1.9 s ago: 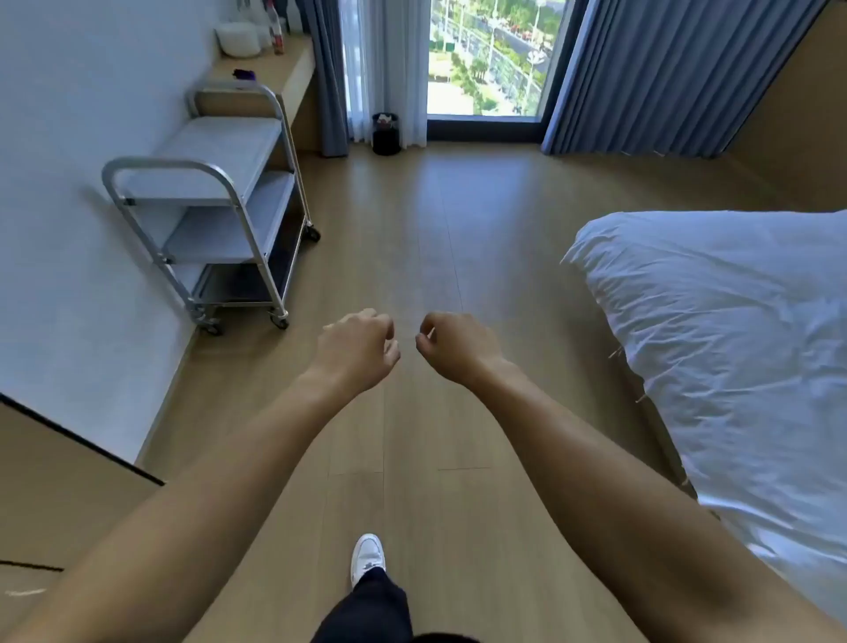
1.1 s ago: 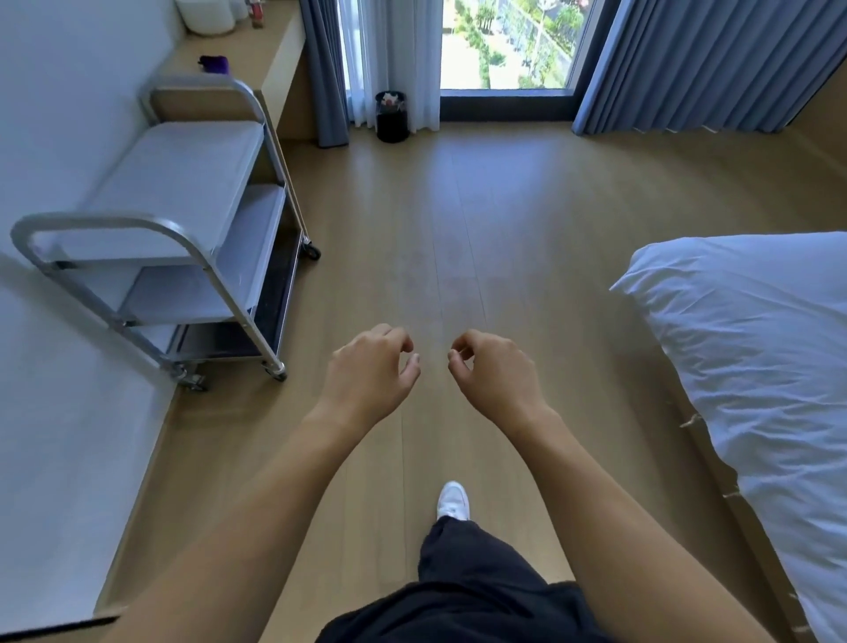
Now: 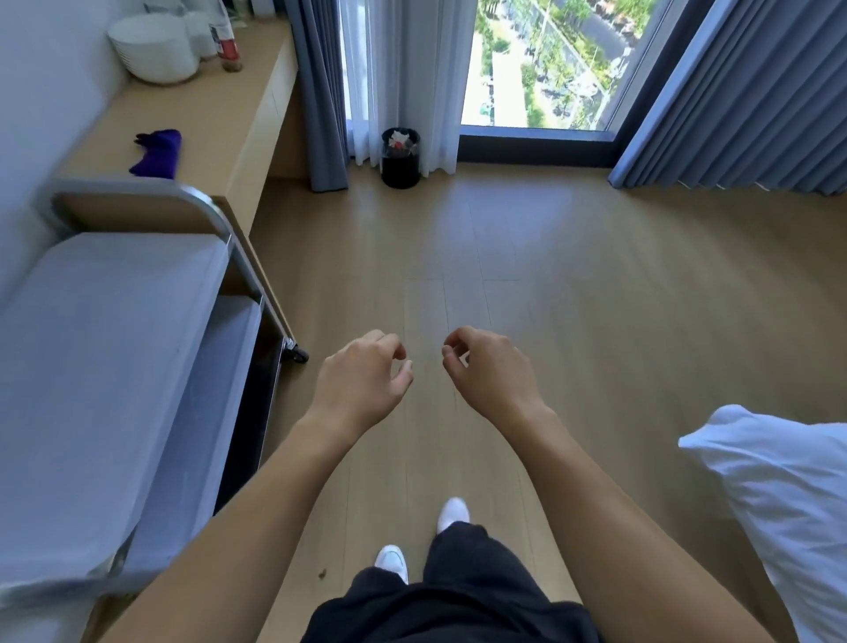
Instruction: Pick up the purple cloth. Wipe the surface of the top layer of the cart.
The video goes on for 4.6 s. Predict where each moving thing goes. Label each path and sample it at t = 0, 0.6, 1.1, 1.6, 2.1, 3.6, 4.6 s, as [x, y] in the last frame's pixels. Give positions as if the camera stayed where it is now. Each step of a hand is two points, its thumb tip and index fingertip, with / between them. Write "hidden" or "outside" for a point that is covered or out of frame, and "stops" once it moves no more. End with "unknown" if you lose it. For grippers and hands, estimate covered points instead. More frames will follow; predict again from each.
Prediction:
purple cloth: [157, 154] [157, 154] [157, 154] [157, 154] [154, 153] [119, 295] [43, 494]
left hand: [408, 358]/[399, 357] [408, 184]/[401, 190] [367, 119]/[363, 124] [246, 67]/[245, 75] [150, 129]/[152, 136] [161, 264]/[160, 273] [60, 492]/[49, 508]
right hand: [449, 345]/[447, 348] [436, 174]/[435, 181] [388, 109]/[388, 115] [264, 56]/[265, 58] [153, 110]/[140, 111] [135, 248]/[101, 250] [42, 465]/outside

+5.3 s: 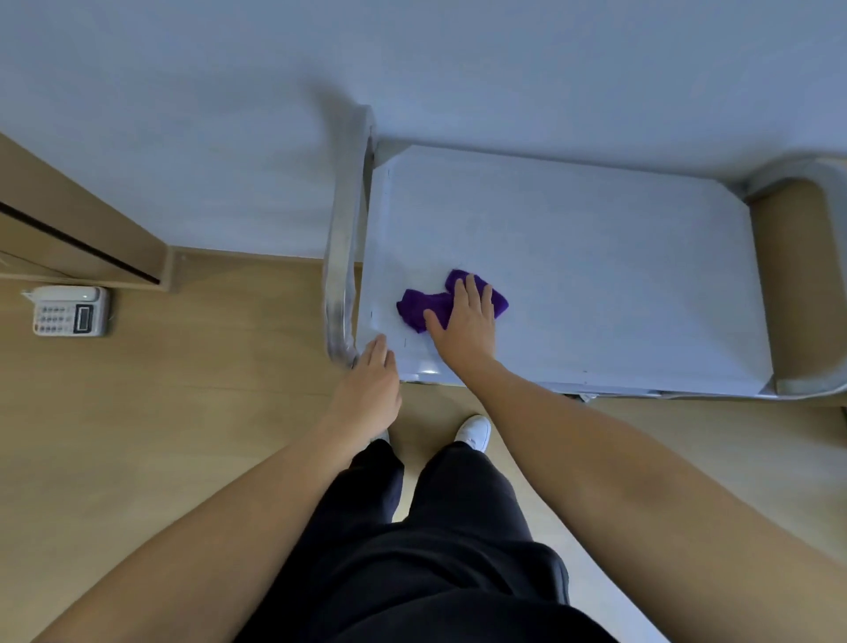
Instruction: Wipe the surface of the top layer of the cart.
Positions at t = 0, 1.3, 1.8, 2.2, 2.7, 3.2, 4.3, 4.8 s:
purple cloth: [450, 304] [438, 328] [450, 311] [458, 305] [432, 331] [443, 310] [394, 230] [394, 231]
left hand: [394, 380]/[387, 341] [418, 352]/[407, 327] [419, 315]/[391, 307] [389, 387]/[377, 351] [369, 399]/[379, 350] [383, 388]/[381, 341] [401, 327]/[388, 300] [401, 338]/[387, 303]
right hand: [430, 311]/[463, 282] [453, 325]/[460, 295] [492, 299]/[498, 286] [423, 323]/[457, 291] [416, 342]/[434, 311] [438, 347]/[448, 286] [407, 254]/[385, 229] [406, 262]/[384, 229]

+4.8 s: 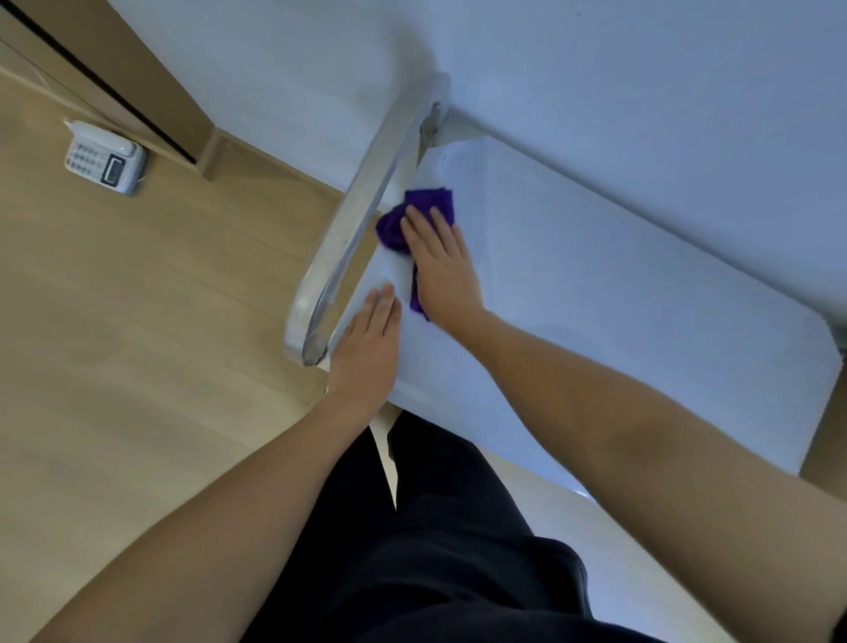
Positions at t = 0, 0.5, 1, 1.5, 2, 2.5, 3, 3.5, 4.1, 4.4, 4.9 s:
purple cloth: [420, 236] [440, 293] [463, 350] [497, 375] [604, 407] [704, 453] [667, 442] [715, 463] [730, 478] [691, 463] [740, 485]
left hand: [384, 350]/[385, 306] [364, 377]/[380, 328] [370, 384]/[385, 334] [437, 415]/[464, 374] [550, 455]/[573, 414] [596, 478]/[619, 437] [586, 478]/[606, 438] [587, 477]/[605, 436] [586, 476]/[602, 436] [584, 476]/[600, 437] [580, 470]/[600, 434]
right hand: [423, 270]/[413, 225] [433, 340]/[442, 283] [447, 389]/[465, 333] [492, 405]/[510, 363] [591, 440]/[615, 396] [704, 490]/[722, 444] [645, 482]/[677, 436] [681, 498]/[717, 456] [687, 513]/[732, 470] [694, 516]/[699, 465] [715, 526]/[758, 486]

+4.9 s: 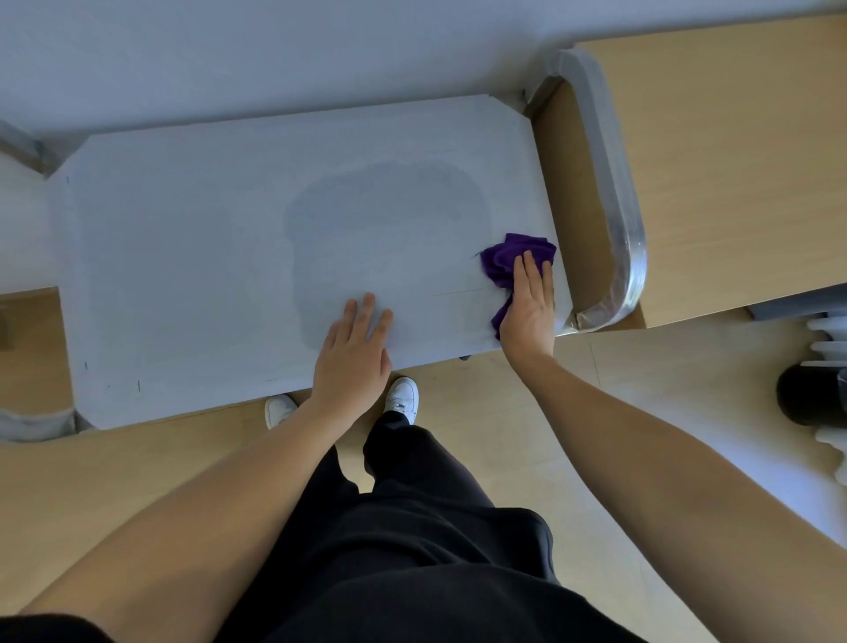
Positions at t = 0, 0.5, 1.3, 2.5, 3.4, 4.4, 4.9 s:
purple cloth: [516, 269] [425, 281] [189, 324] [163, 241] [339, 197] [484, 181] [450, 181]
left hand: [380, 352]/[378, 312] [267, 375]/[258, 334] [137, 391]/[136, 348] [173, 315]/[154, 274] [313, 291]/[308, 256] [421, 295]/[421, 254] [419, 291]/[419, 251]
right hand: [524, 315]/[526, 260] [435, 336]/[429, 276] [226, 362]/[194, 316] [175, 271]/[157, 223] [362, 234]/[344, 178] [497, 219]/[491, 165] [446, 237]/[451, 172]

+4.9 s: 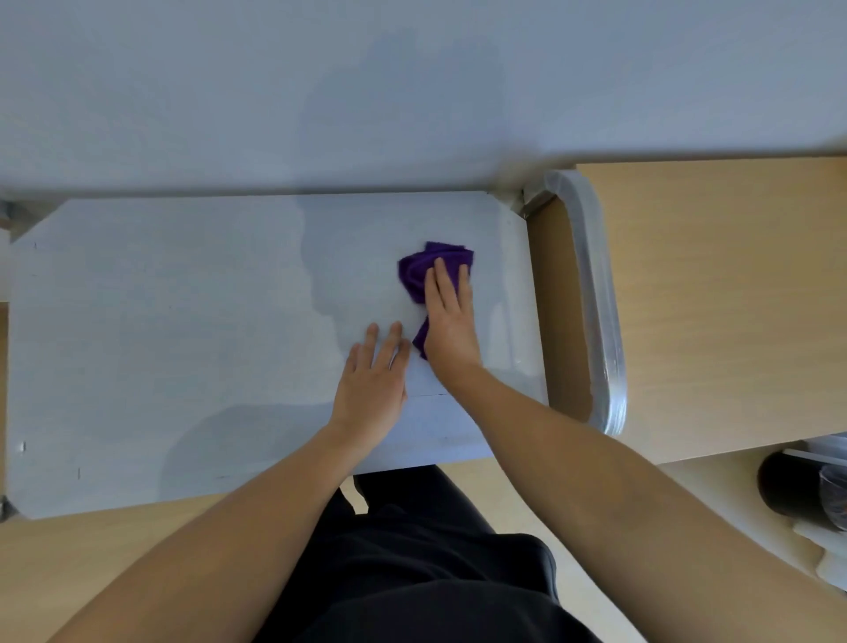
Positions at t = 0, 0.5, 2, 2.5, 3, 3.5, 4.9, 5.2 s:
purple cloth: [435, 280] [495, 271] [91, 309] [67, 306] [53, 249] [104, 237] [445, 230] [507, 221]
left hand: [391, 388]/[396, 347] [392, 389]/[396, 348] [74, 415]/[55, 368] [84, 420]/[57, 368] [91, 410]/[72, 362] [139, 369]/[127, 322] [395, 338]/[386, 298] [397, 344]/[391, 302]
right hand: [426, 334]/[437, 272] [495, 306]/[507, 253] [134, 354]/[98, 296] [92, 348]/[57, 293] [80, 301]/[39, 230] [139, 281]/[101, 224] [446, 288]/[441, 232] [514, 251]/[516, 207]

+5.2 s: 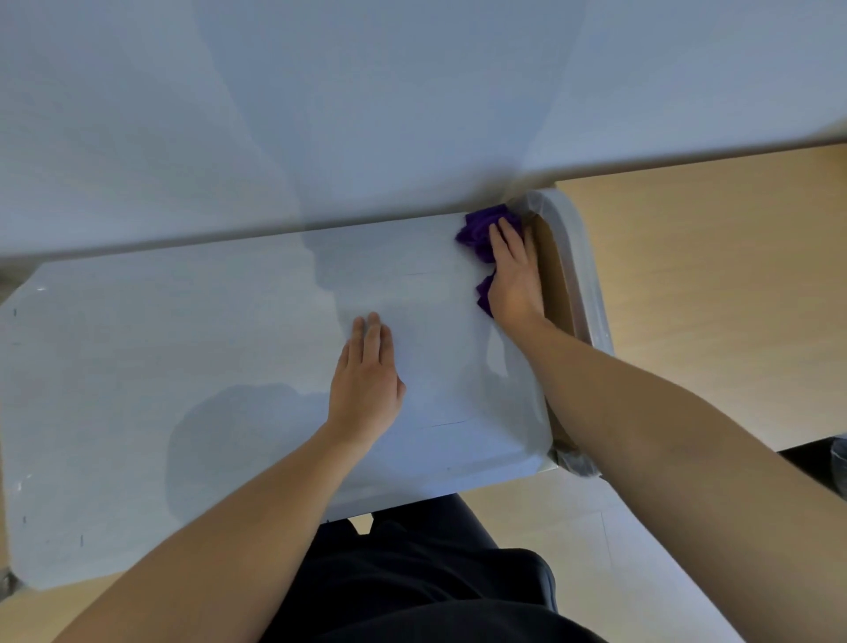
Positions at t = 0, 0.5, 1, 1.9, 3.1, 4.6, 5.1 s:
purple cloth: [490, 243] [453, 236] [252, 255] [3, 312] outside [59, 296] [149, 294]
left hand: [388, 379]/[378, 336] [317, 394]/[309, 354] [156, 434]/[141, 394] [70, 465]/[44, 426] [126, 577]/[104, 550] [90, 454]/[66, 414] [92, 450]/[71, 413]
right hand: [499, 272]/[498, 227] [454, 270]/[458, 221] [251, 300]/[249, 236] [51, 334]/[5, 299] [57, 490]/outside [76, 345]/[48, 288] [183, 334]/[153, 283]

